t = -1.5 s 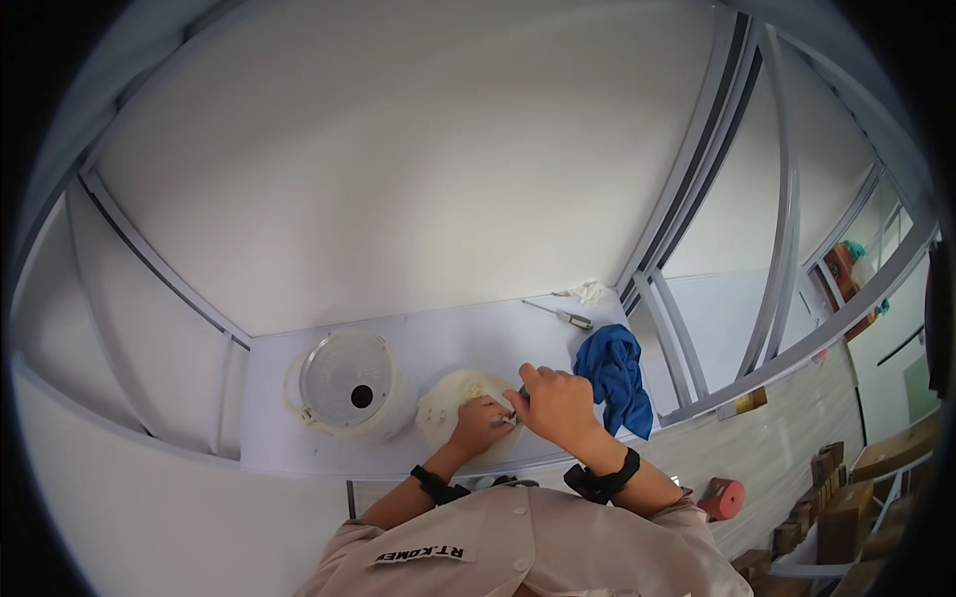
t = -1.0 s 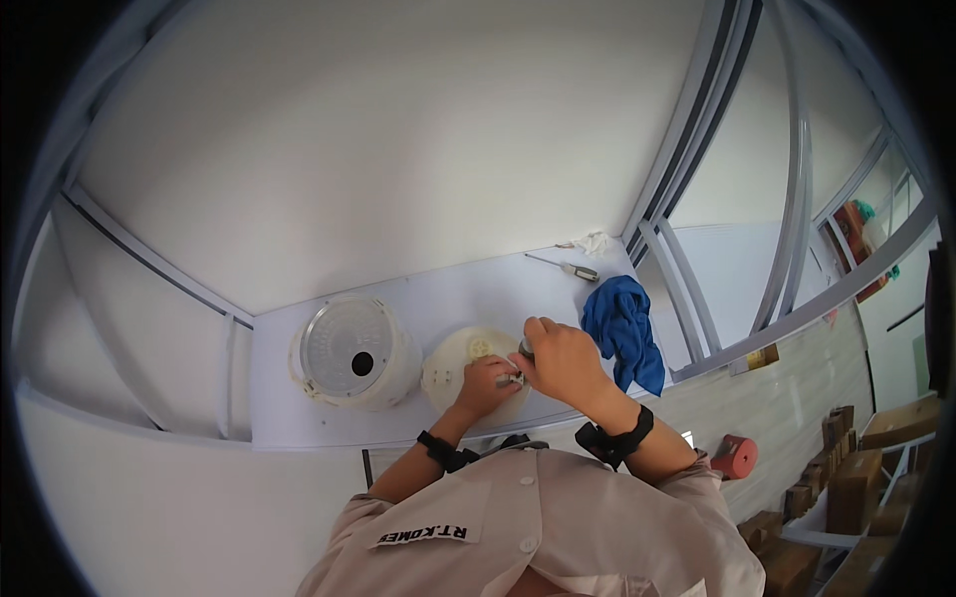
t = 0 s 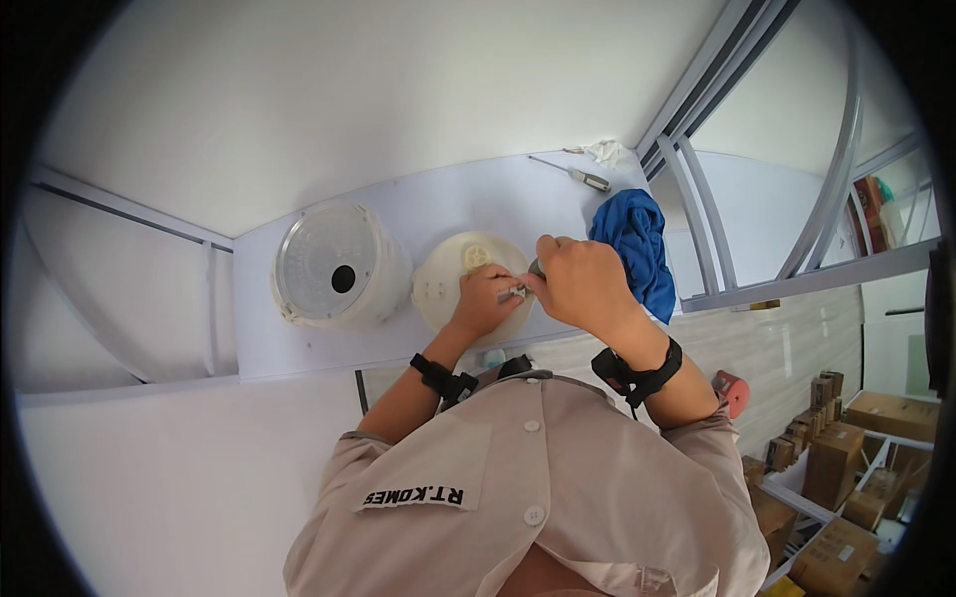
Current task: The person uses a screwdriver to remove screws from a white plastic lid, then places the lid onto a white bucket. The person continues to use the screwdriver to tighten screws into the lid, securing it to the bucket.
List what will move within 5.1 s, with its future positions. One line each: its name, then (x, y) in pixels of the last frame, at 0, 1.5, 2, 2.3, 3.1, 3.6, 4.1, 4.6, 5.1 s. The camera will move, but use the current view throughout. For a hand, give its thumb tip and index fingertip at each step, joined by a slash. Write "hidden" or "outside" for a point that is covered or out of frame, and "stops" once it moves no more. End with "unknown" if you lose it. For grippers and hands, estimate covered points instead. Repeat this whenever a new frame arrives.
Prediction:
white round plastic lid: (469, 287) (473, 285) (486, 287) (484, 288) (485, 280) (543, 285) (430, 281) (414, 255) (392, 276)
gray-handled screwdriver with black shaft: (533, 273) (556, 253) (581, 268) (563, 273) stops
left hand: (519, 301)/(520, 286) (520, 298)/(517, 288) (535, 334)/(534, 301) (512, 343)/(535, 312) (487, 325)/(489, 328) (505, 332)/(487, 338) (384, 310)/(372, 271) (348, 358)/(316, 282) (331, 307)/(319, 252)
right hand: (534, 280)/(553, 266) (555, 254)/(572, 230) (594, 278)/(609, 279) (571, 294)/(587, 289) (562, 299)/(569, 283) (568, 294)/(595, 229) (501, 286)/(509, 212) (499, 248)/(478, 224) (438, 281)/(462, 234)

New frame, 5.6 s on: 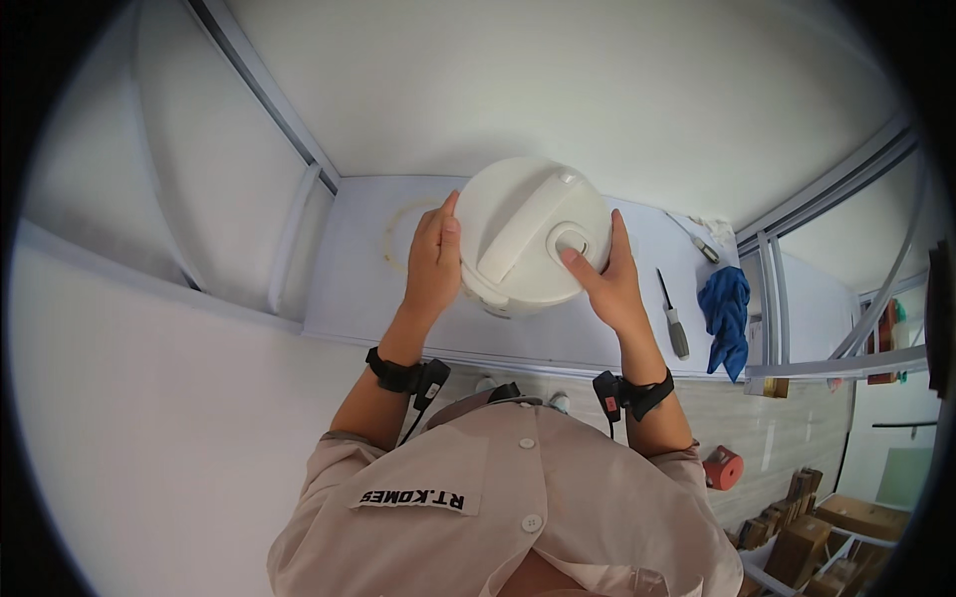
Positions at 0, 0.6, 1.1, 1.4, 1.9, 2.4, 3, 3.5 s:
left hand: (450, 215)/(456, 194) (452, 205)/(458, 191) (450, 206)/(457, 194) (451, 207)/(458, 195) (470, 227)/(454, 198) stops
right hand: (565, 247)/(595, 209) (540, 253)/(604, 217) (535, 260)/(598, 223) (535, 260)/(597, 223) (540, 261)/(594, 226) (560, 258)/(596, 229) (553, 279)/(580, 220) (551, 280)/(580, 222)

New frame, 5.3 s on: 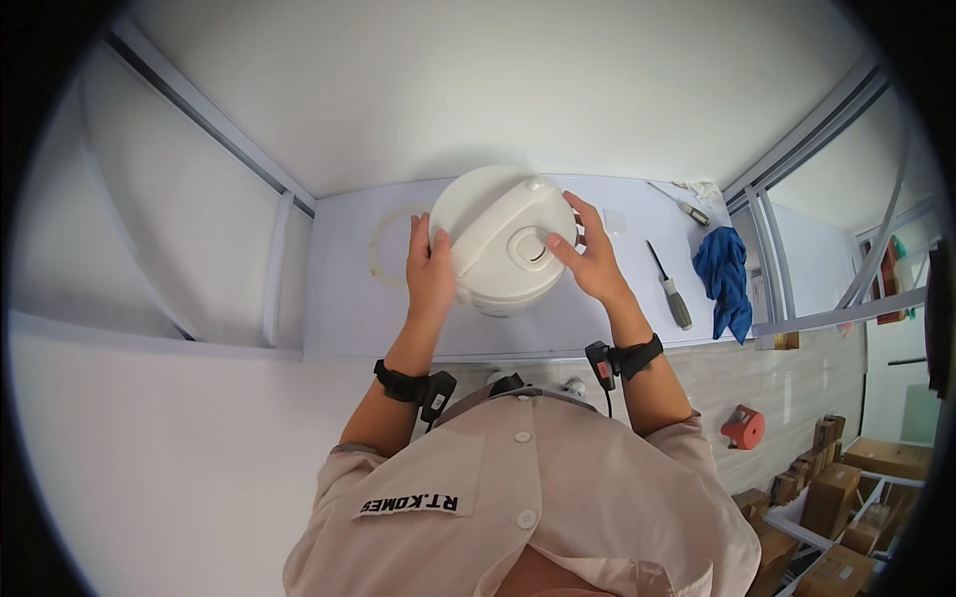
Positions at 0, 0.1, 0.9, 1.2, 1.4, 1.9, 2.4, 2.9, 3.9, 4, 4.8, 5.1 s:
white round plastic lid: (503, 233) (503, 232) (523, 244) (524, 244) (529, 246) (529, 246) (529, 245) (524, 244) (520, 249) (519, 251) (505, 234) (486, 220)
white bucket-like cooker body: (500, 304) (501, 304) (515, 311) (517, 314) hidden hidden hidden (532, 254) stops
left hand: (436, 229)/(427, 214) (432, 228)/(425, 212) (460, 209)/(460, 196) (432, 227)/(448, 217) (450, 241)/(455, 227) (454, 243)/(456, 227) (452, 242)/(453, 227) (469, 242)/(454, 221) (564, 215)/(526, 216) (565, 215)/(527, 215) (498, 157)/(496, 176) (457, 155)/(463, 181)
right hand: (546, 238)/(564, 196) (547, 234)/(564, 195) (563, 255)/(595, 207) (571, 253)/(586, 207) (579, 248)/(587, 208) (580, 241)/(589, 206) (579, 241)/(587, 208) (592, 240)/(595, 211) (592, 279)/(584, 248) (591, 280)/(582, 249) (587, 278)/(583, 247) (577, 284)/(572, 254)

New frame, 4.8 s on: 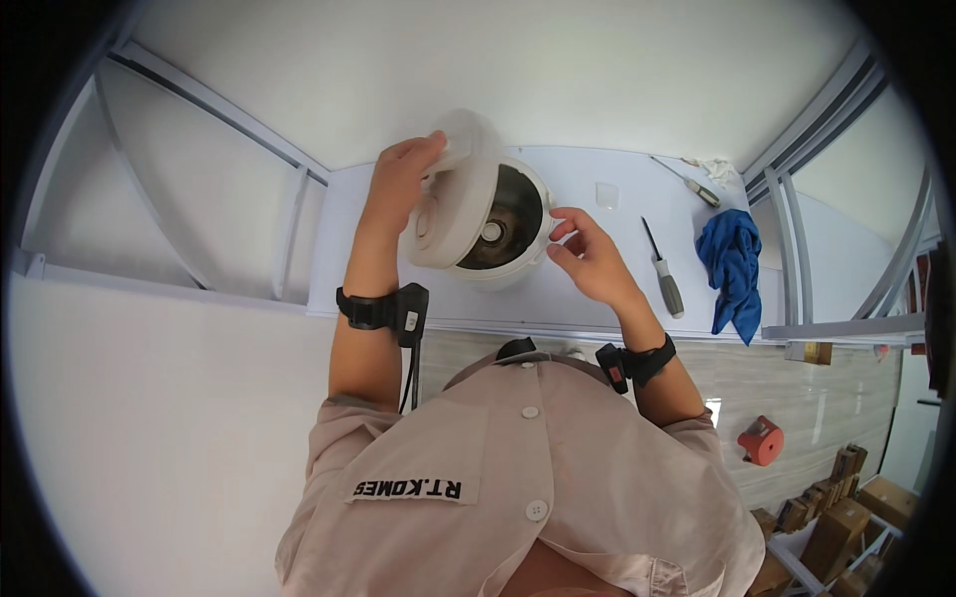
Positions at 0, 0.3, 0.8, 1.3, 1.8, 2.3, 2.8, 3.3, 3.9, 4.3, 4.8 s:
white round plastic lid: (453, 201) (433, 189) (377, 191) (372, 193) (445, 190) (486, 210) stops
left hand: (437, 130)/(448, 148) (402, 132)/(411, 155) (324, 158)/(354, 152) (314, 170)/(340, 157) (404, 139)/(427, 154) (531, 193)/(507, 194) (532, 198)/(508, 190) (538, 188)/(506, 204) (533, 193)/(510, 195) (533, 191)/(509, 184) (417, 201)/(425, 193)
right hand: (550, 249)/(550, 217) (535, 254)/(533, 223) (536, 251)/(535, 234) (534, 252)/(538, 243) (547, 240)/(550, 235) (585, 234)/(585, 230) (566, 232)/(566, 228) (563, 226)/(564, 222) (566, 223)/(568, 219) (556, 218)/(559, 214) (510, 268)/(520, 215)

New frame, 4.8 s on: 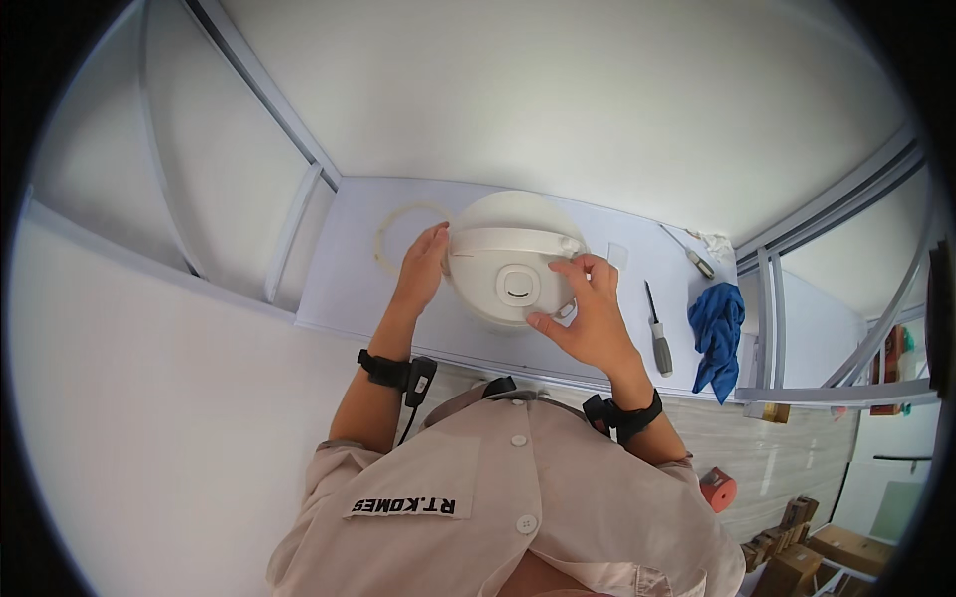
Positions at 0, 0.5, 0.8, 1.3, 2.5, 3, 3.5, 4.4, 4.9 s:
white round plastic lid: (515, 258) (518, 261) (521, 262) (521, 257) (604, 286) (653, 325) (628, 331) (613, 328) (614, 328)
left hand: (444, 231)/(449, 223) (473, 285)/(455, 242) (485, 316)/(456, 237) (494, 314)/(465, 231) (554, 352)/(562, 257) (590, 339)/(637, 331) (602, 354)/(616, 357) (572, 352)/(592, 347) (565, 341)/(588, 333)
right hand: (535, 317)/(555, 268) (553, 307)/(577, 255) (554, 285)/(589, 232) (555, 272)/(590, 232) (659, 296)/(663, 257) (728, 326)/(696, 286) (657, 346)/(666, 314) (658, 342)/(661, 323) (664, 354)/(671, 336)

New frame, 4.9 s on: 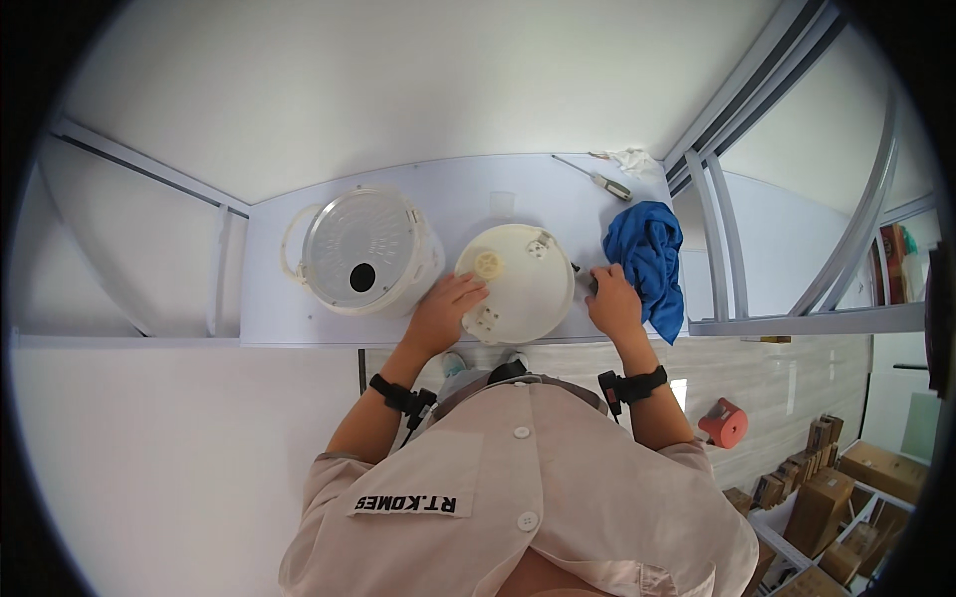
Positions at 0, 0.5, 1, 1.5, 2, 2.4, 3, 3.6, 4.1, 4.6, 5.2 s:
gray-handled screwdriver with black shaft: (589, 279) (602, 276) (593, 281) (590, 282) (593, 282) (571, 276) (573, 247) stops
left hand: (462, 307)/(484, 293) (502, 276)/(511, 253) (539, 283)/(531, 247) (544, 294)/(548, 262) stops
right hand: (590, 297)/(595, 275) (604, 291)/(610, 277) (609, 304)/(621, 284) (593, 292)/(612, 276) (594, 283)/(616, 272) (555, 279)/(579, 263) (572, 260)/(575, 220) (562, 253)/(565, 217) (575, 262)/(580, 224) (556, 263)/(569, 219) (569, 255)/(570, 216)

